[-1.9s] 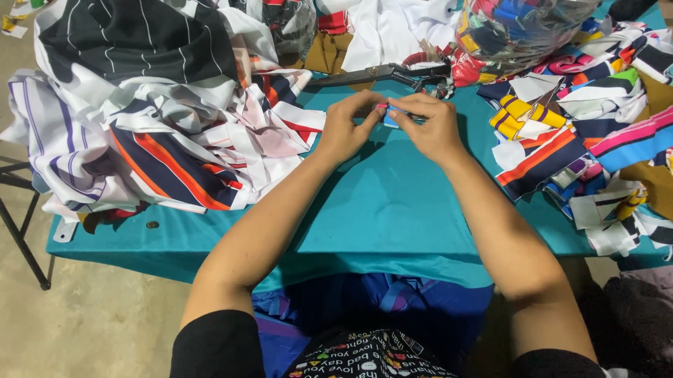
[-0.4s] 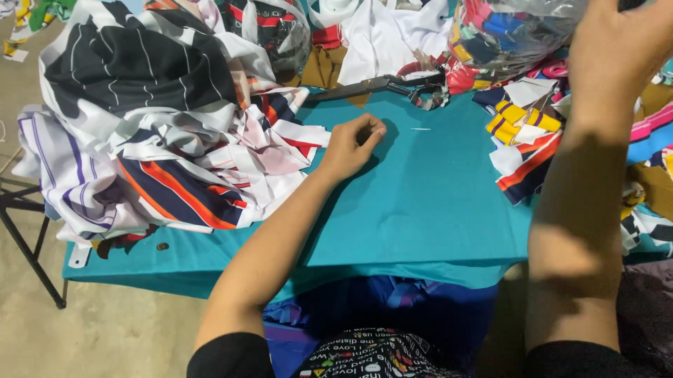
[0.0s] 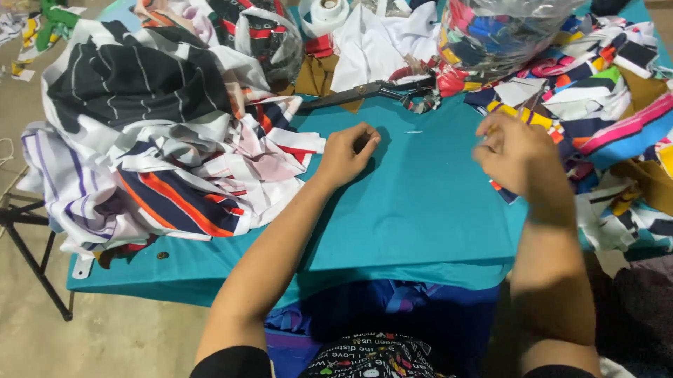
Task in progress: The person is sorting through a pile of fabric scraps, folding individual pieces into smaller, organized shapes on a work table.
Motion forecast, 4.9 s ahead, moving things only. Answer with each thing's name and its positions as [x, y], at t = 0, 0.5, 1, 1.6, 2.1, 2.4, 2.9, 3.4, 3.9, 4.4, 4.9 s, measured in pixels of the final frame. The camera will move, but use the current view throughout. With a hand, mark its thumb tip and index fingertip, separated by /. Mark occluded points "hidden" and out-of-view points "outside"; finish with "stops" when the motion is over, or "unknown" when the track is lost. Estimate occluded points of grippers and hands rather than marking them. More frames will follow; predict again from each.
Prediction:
yellow fabric strip with purple stripe and white ends: [519, 114] [519, 114] [527, 126] [470, 152] [404, 173] [396, 177] [352, 156] [363, 129] [375, 142] [361, 177] [384, 166]
left hand: [378, 138]/[377, 142] [467, 143]/[468, 139] [510, 129]/[520, 121] [438, 138]/[427, 148] [364, 151]/[360, 156] [348, 138]/[347, 146] [308, 114]/[310, 120] [306, 124]/[305, 105] [330, 158]/[342, 145] [345, 160]/[351, 141] [374, 153]/[370, 152]
right hand: [476, 146]/[480, 135] [532, 155]/[528, 159] [532, 161]/[540, 155] [520, 164]/[519, 163] [515, 165]/[516, 163] [465, 165]/[452, 133] [362, 160]/[350, 152] [382, 130]/[381, 110] [384, 137]/[375, 115] [384, 165]/[378, 150] [427, 157]/[423, 138]

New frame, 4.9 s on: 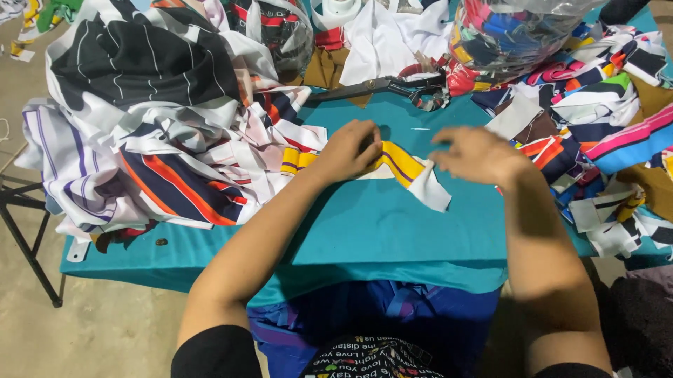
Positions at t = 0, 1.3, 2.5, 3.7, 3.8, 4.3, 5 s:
yellow fabric strip with purple stripe and white ends: [391, 161] [373, 136] [383, 122] [387, 133] [386, 133] [377, 122] [386, 138]
left hand: [382, 147]/[377, 146] [355, 127]/[366, 119] [366, 124]/[370, 121] [380, 133]/[374, 132] [373, 127]/[369, 125] [341, 108]/[350, 101] [384, 134]/[375, 95]
right hand: [437, 153]/[432, 134] [426, 137]/[425, 123] [410, 109]/[407, 113] [397, 124]/[394, 119] [393, 127]/[391, 121] [393, 128]/[393, 124] [385, 125]/[387, 130]

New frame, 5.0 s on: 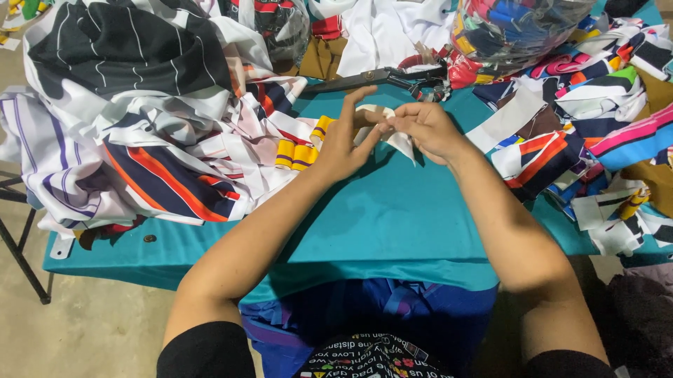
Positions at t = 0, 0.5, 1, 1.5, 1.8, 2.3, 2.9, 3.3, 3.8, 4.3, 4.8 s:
yellow fabric strip with purple stripe and white ends: [387, 132] [392, 137] [392, 142] [379, 113] [398, 116] [395, 131] [396, 130] [377, 141] [375, 140] [377, 137] [381, 121]
left hand: [386, 128]/[377, 86] [382, 129]/[382, 125] [383, 132]/[385, 126] [365, 107]/[363, 99] [353, 121]/[359, 122] [372, 160]/[367, 152] [368, 138]/[371, 137] [365, 110]/[368, 115] [366, 107]/[372, 103] [374, 115]/[373, 113] [376, 120]/[376, 123]
right hand: [386, 119]/[388, 124] [390, 126]/[390, 126] [386, 130]/[386, 131] [409, 96]/[409, 93] [463, 70]/[464, 66] [423, 93]/[424, 83] [436, 88]/[431, 82] [403, 106]/[400, 99] [396, 104]/[395, 97] [382, 118]/[379, 121] [422, 88]/[421, 87]

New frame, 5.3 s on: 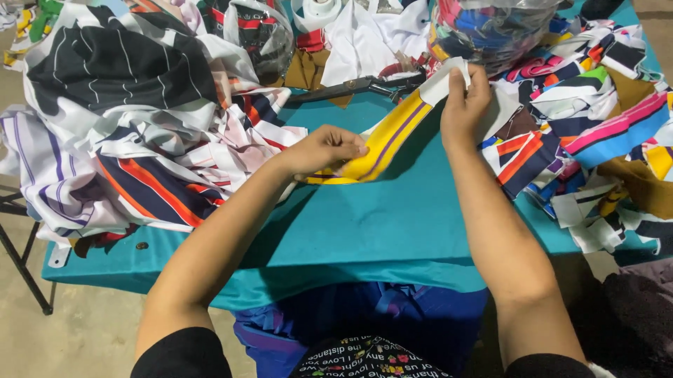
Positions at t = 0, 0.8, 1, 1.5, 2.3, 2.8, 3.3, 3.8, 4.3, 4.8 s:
yellow fabric strip with purple stripe and white ends: [391, 133] [394, 118] [404, 114] [408, 111] [411, 117] [415, 129] [372, 140] [367, 139] [353, 140] [363, 142]
left hand: [365, 151]/[371, 159] [299, 151]/[314, 158] [290, 144]/[298, 152] [306, 141]/[300, 145] [315, 149]/[309, 123] [309, 151]/[313, 141] [313, 143]/[308, 149] [310, 126]/[309, 146] [319, 144]/[316, 141] [336, 154]/[340, 151]
right hand: [458, 69]/[455, 71] [522, 71]/[519, 81] [540, 74]/[543, 94] [533, 76]/[530, 90] [543, 73]/[539, 79] [542, 72]/[538, 78] [420, 85]/[423, 78] [311, 152]/[306, 148] [391, 149]/[387, 137] [367, 119]/[370, 125]

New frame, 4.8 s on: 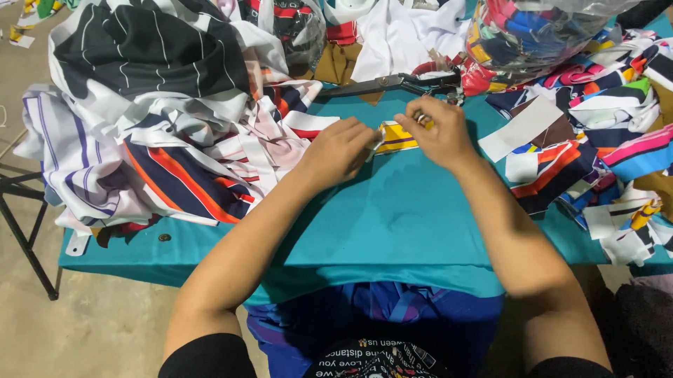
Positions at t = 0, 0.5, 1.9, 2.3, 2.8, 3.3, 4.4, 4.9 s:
yellow fabric strip with purple stripe and white ends: [396, 136] [417, 126] [378, 119] [379, 114] [381, 118] [395, 122] [399, 133] [402, 134]
left hand: [369, 147]/[374, 144] [379, 146]/[391, 136] [334, 119]/[340, 108] [337, 121]/[347, 110] [327, 123]/[336, 110] [349, 135]/[348, 124] [362, 158]/[367, 137] [360, 150]/[361, 145]
right hand: [401, 113]/[404, 119] [378, 155]/[374, 146] [412, 125]/[413, 123] [421, 118]/[415, 113] [426, 114]/[421, 111] [444, 99]/[439, 97] [442, 111]/[444, 106] [448, 110]/[448, 106]

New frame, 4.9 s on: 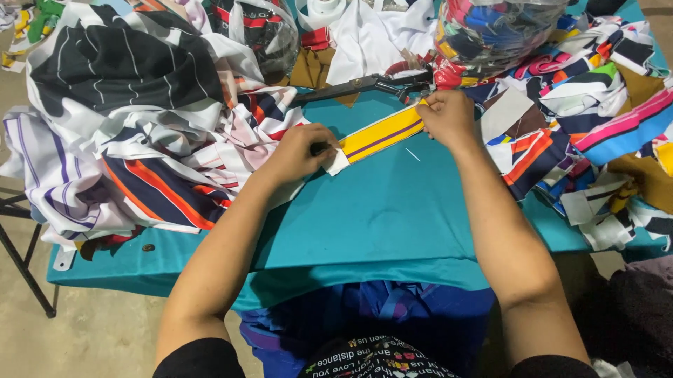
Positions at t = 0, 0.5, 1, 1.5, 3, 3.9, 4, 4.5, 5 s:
yellow fabric strip with purple stripe and white ends: [379, 135] [385, 131] [397, 127] [384, 131] [366, 135] [362, 143] stops
left hand: [336, 154]/[338, 149] [358, 148]/[366, 138] [386, 123]/[385, 115] [345, 153]/[340, 147] [331, 147]/[326, 142] [331, 140]/[336, 135] [334, 139]/[338, 135] [336, 144]/[336, 124] [338, 141]/[340, 134]
right hand: [423, 109]/[423, 105] [420, 106]/[420, 101] [420, 104]/[421, 101] [433, 118]/[431, 91] [344, 128]/[343, 130] [348, 136]/[339, 133] [349, 136]/[338, 134] [342, 142]/[338, 140] [340, 144]/[338, 139]

